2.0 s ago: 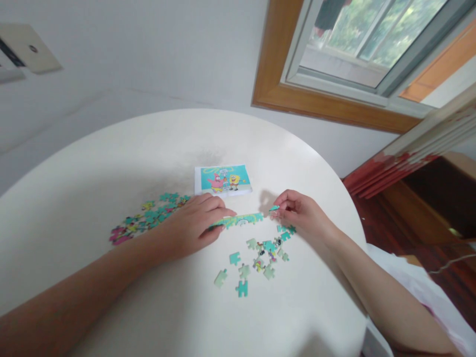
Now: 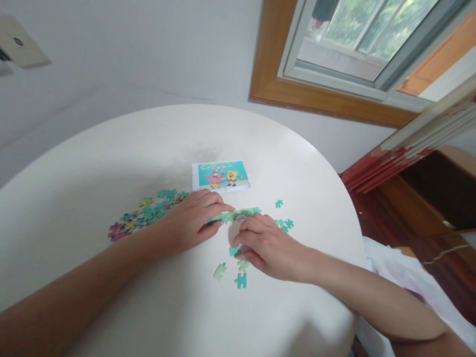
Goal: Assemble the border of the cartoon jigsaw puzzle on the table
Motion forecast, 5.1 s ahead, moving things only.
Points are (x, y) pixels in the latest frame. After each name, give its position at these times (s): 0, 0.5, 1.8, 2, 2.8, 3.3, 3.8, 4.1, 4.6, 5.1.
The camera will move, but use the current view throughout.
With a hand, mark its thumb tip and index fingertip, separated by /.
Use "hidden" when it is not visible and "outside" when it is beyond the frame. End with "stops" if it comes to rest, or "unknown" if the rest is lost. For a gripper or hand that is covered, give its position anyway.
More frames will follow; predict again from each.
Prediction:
turquoise edge puzzle piece: (234, 251) (239, 246) (266, 208) (267, 207) (271, 200) (270, 199) (270, 199) (271, 197) (271, 201) (272, 204)
right hand: (239, 256)/(233, 248) (244, 247)/(237, 251) (266, 213)/(263, 205) (266, 211)/(263, 205) (272, 201)/(269, 196) (270, 203)/(268, 198) (273, 199)/(265, 197) (273, 195)/(264, 194) (273, 199)/(269, 193) (271, 197)/(267, 201)

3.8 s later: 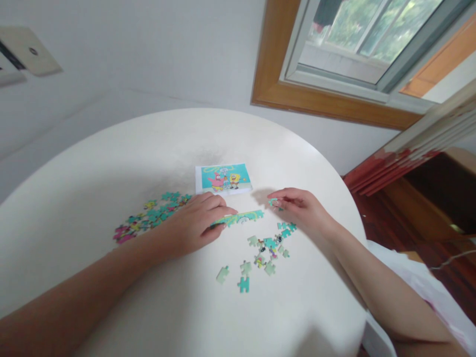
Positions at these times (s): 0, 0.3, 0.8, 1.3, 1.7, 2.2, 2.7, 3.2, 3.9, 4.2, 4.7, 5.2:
turquoise edge puzzle piece: (273, 202) (273, 200) (274, 204) (275, 207) (275, 201) (278, 196) stops
left hand: (222, 223)/(235, 216) (222, 223)/(235, 216) (223, 223)/(235, 216) (223, 223)/(236, 216) (223, 222)/(235, 216) (223, 223)/(235, 216) (226, 226)/(235, 216) (228, 235)/(234, 216) stops
right hand: (275, 202)/(267, 200) (276, 199)/(266, 197) (275, 202)/(272, 196) (273, 200)/(270, 204) (275, 200)/(270, 195) (281, 193)/(277, 190) (280, 195)/(277, 191) (279, 196)/(276, 191) (280, 194)/(271, 192) (279, 197)/(273, 192) (279, 196)/(278, 192) (278, 199)/(276, 195)

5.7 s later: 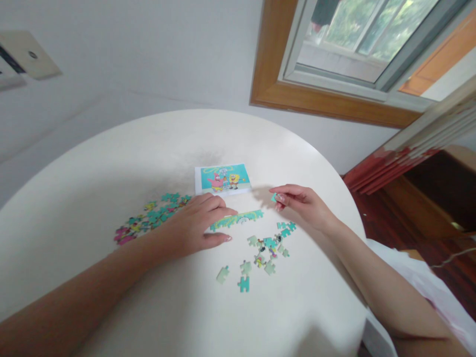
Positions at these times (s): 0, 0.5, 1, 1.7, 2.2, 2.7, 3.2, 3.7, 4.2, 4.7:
turquoise edge puzzle piece: (274, 198) (272, 204) (272, 209) (216, 234) (216, 237) (218, 237) (218, 236) (217, 247) (234, 249) (257, 235)
left hand: (228, 235)/(235, 216) (228, 235)/(234, 216) (228, 234)/(235, 217) (213, 222)/(225, 214) stops
right hand: (278, 199)/(269, 194) (275, 204)/(268, 194) (276, 210)/(274, 207) (218, 237)/(215, 234) (219, 237)/(218, 233) (220, 243)/(218, 236) (221, 242)/(221, 236) (219, 253)/(216, 245) (241, 254)/(236, 247) (261, 241)/(257, 239)

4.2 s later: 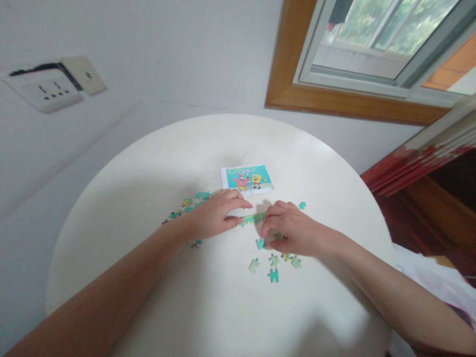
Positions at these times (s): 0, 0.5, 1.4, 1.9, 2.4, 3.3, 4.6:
turquoise edge puzzle piece: (260, 243) (281, 230) (296, 209) stops
right hand: (268, 247)/(263, 240) (286, 236)/(282, 233) (335, 259)/(325, 258) unknown

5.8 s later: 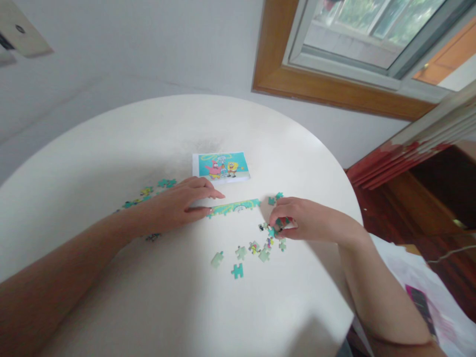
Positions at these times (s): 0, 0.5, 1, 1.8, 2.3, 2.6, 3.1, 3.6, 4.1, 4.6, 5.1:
teal puzzle piece with pale back: (272, 232) (274, 234) (275, 213) (267, 195) (269, 194) (265, 199) (263, 202) (263, 201) (264, 201) (265, 205) (266, 191)
right hand: (279, 234)/(274, 235) (282, 233)/(274, 235) (277, 215)/(275, 215) (271, 198)/(267, 192) (271, 192)/(267, 191) (270, 194)/(261, 197) (265, 196)/(258, 201) (269, 195)/(261, 199) (269, 204)/(262, 202) (272, 206)/(269, 207) (280, 193)/(275, 193)

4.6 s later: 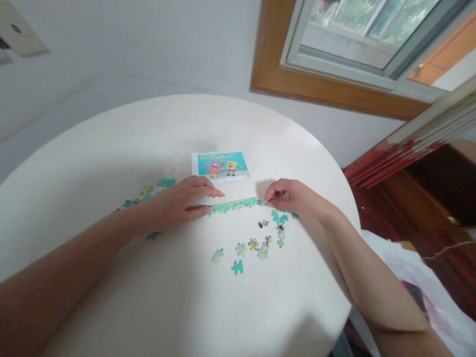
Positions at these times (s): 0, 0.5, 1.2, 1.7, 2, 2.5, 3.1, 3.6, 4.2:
teal puzzle piece with pale back: (263, 203) (264, 190) stops
right hand: (271, 204)/(267, 205) (278, 191)/(273, 191) (285, 199)/(279, 200) (280, 216)/(272, 212) (280, 217)/(272, 215) (284, 207)/(275, 201) (287, 194)/(276, 193) (287, 195)/(283, 195) (298, 210)/(287, 207)

